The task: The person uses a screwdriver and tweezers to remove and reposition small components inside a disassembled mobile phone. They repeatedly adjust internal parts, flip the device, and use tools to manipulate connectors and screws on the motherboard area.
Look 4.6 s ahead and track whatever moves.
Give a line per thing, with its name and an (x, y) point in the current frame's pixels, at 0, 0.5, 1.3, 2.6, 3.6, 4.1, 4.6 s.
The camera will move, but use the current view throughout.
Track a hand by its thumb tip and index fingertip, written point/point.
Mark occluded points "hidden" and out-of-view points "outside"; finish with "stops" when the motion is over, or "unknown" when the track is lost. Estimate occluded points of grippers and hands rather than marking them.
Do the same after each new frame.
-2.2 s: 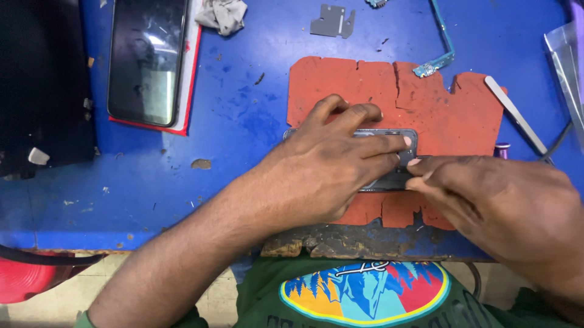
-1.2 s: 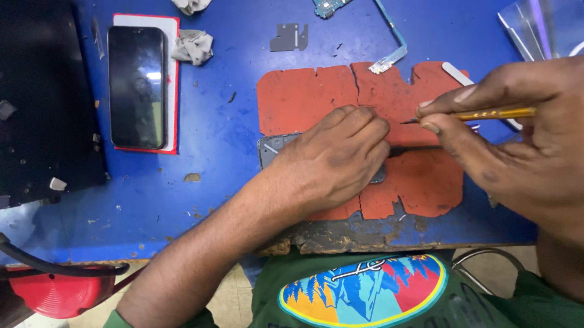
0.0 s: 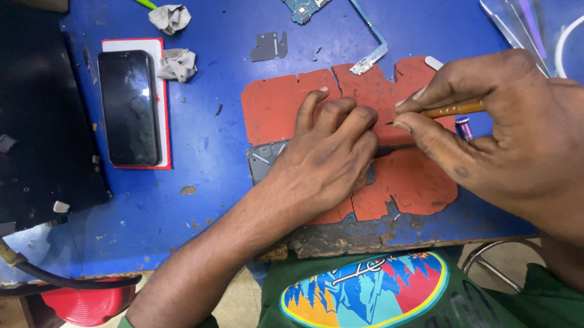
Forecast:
gold precision screwdriver: (447, 111) (448, 111) (432, 135) (420, 164) (411, 169) (447, 110) (411, 106)
left hand: (365, 161)/(366, 139) (363, 163)/(363, 142) (325, 174)/(342, 153) (352, 178)/(351, 166) (353, 178)/(347, 160) (337, 184)/(340, 153) (333, 180)/(344, 150)
right hand: (402, 116)/(437, 82) (408, 114)/(441, 86) (426, 146)/(457, 110) (420, 161)/(441, 136) (407, 165)/(432, 151) (413, 120)/(433, 91) (391, 117)/(426, 80)

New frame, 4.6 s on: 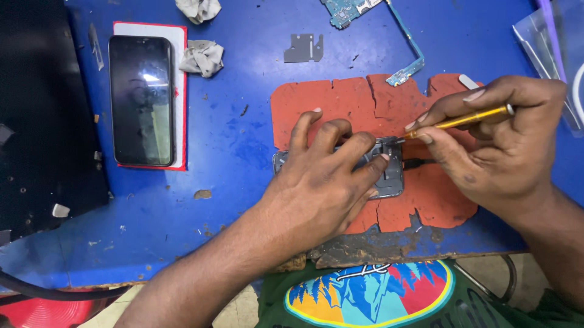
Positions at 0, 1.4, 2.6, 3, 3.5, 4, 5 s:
gold precision screwdriver: (458, 122) (407, 145) (425, 139) hidden hidden hidden hidden
left hand: (366, 190)/(380, 160) (366, 193)/(380, 160) (365, 189)/(380, 160) (358, 212)/(368, 166) stops
right hand: (429, 130)/(483, 98) (416, 160)/(424, 144) (407, 159)/(417, 140) (409, 159)/(411, 133) (406, 158)/(408, 136) (408, 157)/(412, 135) (402, 160)/(392, 139)

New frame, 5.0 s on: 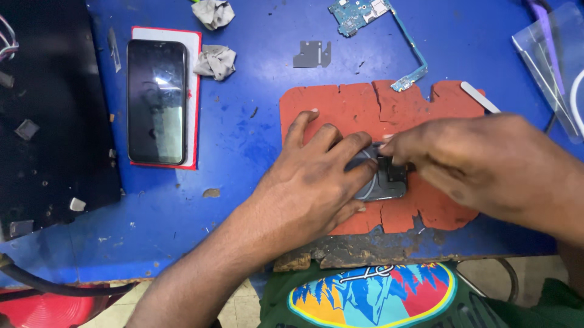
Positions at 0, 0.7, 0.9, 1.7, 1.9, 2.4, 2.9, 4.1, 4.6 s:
gold precision screwdriver: hidden (424, 136) (425, 138) (425, 144) (467, 127) (551, 91) (533, 115) stops
purple precision screwdriver: hidden hidden hidden hidden hidden (494, 175) (494, 175) (439, 139) (437, 143)
left hand: (357, 215)/(368, 168) (357, 217)/(369, 169) (355, 215)/(369, 168) (360, 211)/(376, 157) (360, 209)/(375, 154) (362, 209)/(381, 151) (366, 208)/(382, 149) (361, 212)/(373, 155) (362, 213)/(373, 157)
right hand: (403, 163)/(394, 143) (402, 155)/(407, 127) (407, 160)/(409, 129) (404, 158)/(407, 141) (401, 160)/(399, 138) (526, 97)/(517, 93) (493, 185)/(509, 149) (413, 147)/(433, 124) (410, 150)/(430, 129)

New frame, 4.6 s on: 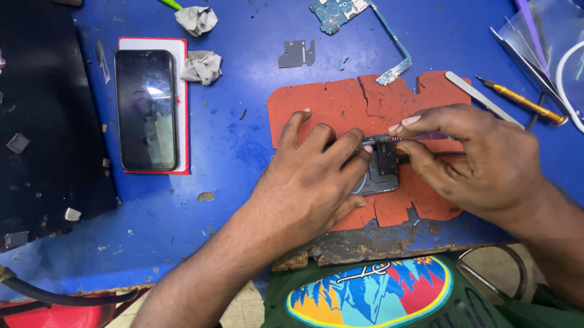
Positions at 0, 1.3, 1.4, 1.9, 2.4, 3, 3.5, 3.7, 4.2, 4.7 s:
purple precision screwdriver: (424, 137) (405, 141) (406, 140) (409, 136) (408, 133) hidden hidden hidden hidden hidden
left hand: (356, 211)/(364, 154) (358, 212)/(363, 156) (358, 212)/(363, 156) (358, 212)/(364, 154) (358, 213)/(363, 155) (357, 212)/(364, 155) (357, 214)/(362, 160) (355, 212)/(359, 161) (354, 207)/(358, 160) (354, 211)/(351, 172)
right hand: (400, 145)/(418, 123) (394, 160)/(396, 136) (391, 156)/(395, 135) (396, 153)/(402, 132) (390, 153)/(399, 131) (399, 154)/(394, 132) (399, 157)/(397, 139) (396, 162)/(394, 142) (392, 162)/(377, 141) (400, 161)/(391, 138)

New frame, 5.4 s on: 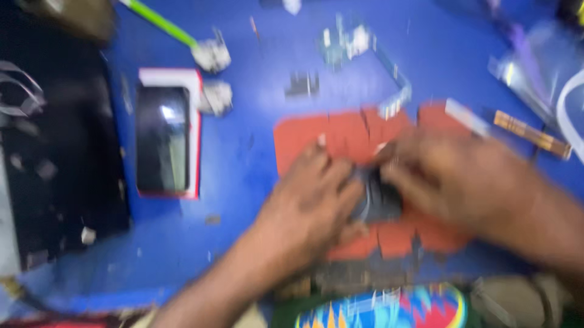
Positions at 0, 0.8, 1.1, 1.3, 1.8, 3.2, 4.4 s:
purple precision screwdriver: hidden hidden hidden hidden hidden (390, 88) (428, 145)
left hand: (357, 231)/(357, 188) (356, 236)/(351, 194) (358, 235)/(352, 192) (358, 234)/(351, 193) (357, 234)/(352, 191) (328, 161)/(333, 143) (346, 171)/(338, 165)
right hand: (400, 182)/(392, 162) (391, 184)/(381, 162) (388, 177)/(388, 158) (392, 178)/(390, 163) (382, 179)/(384, 164) (384, 93)/(406, 69) (414, 150)/(471, 126)

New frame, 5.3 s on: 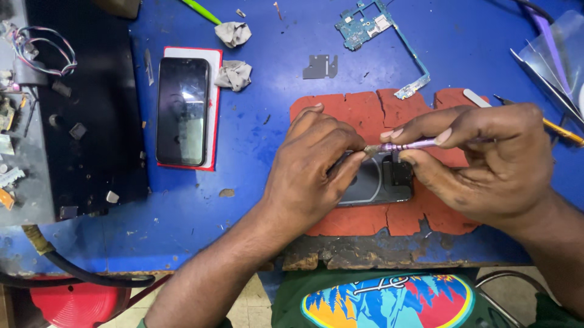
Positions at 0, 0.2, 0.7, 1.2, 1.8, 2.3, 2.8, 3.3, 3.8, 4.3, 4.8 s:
purple precision screwdriver: (429, 143) (429, 145) (478, 146) (444, 177) (415, 181) (417, 185) hidden hidden hidden hidden (422, 185)
left hand: (362, 158)/(359, 148) (363, 159)/(357, 150) (371, 177)/(369, 137) (370, 214)/(375, 183) (371, 215)/(377, 183) (368, 214)/(371, 186) (366, 213)/(372, 184) (366, 213)/(372, 183) (366, 214)/(373, 183) stops
right hand: (410, 152)/(438, 141) (413, 153)/(442, 138) (454, 156)/(493, 130) (423, 186)/(442, 171) (416, 191)/(432, 177) (422, 205)/(430, 190) (421, 215)/(415, 186) (415, 201)/(422, 186) (414, 200)/(419, 183) (415, 200)/(408, 176) (415, 202)/(414, 173)

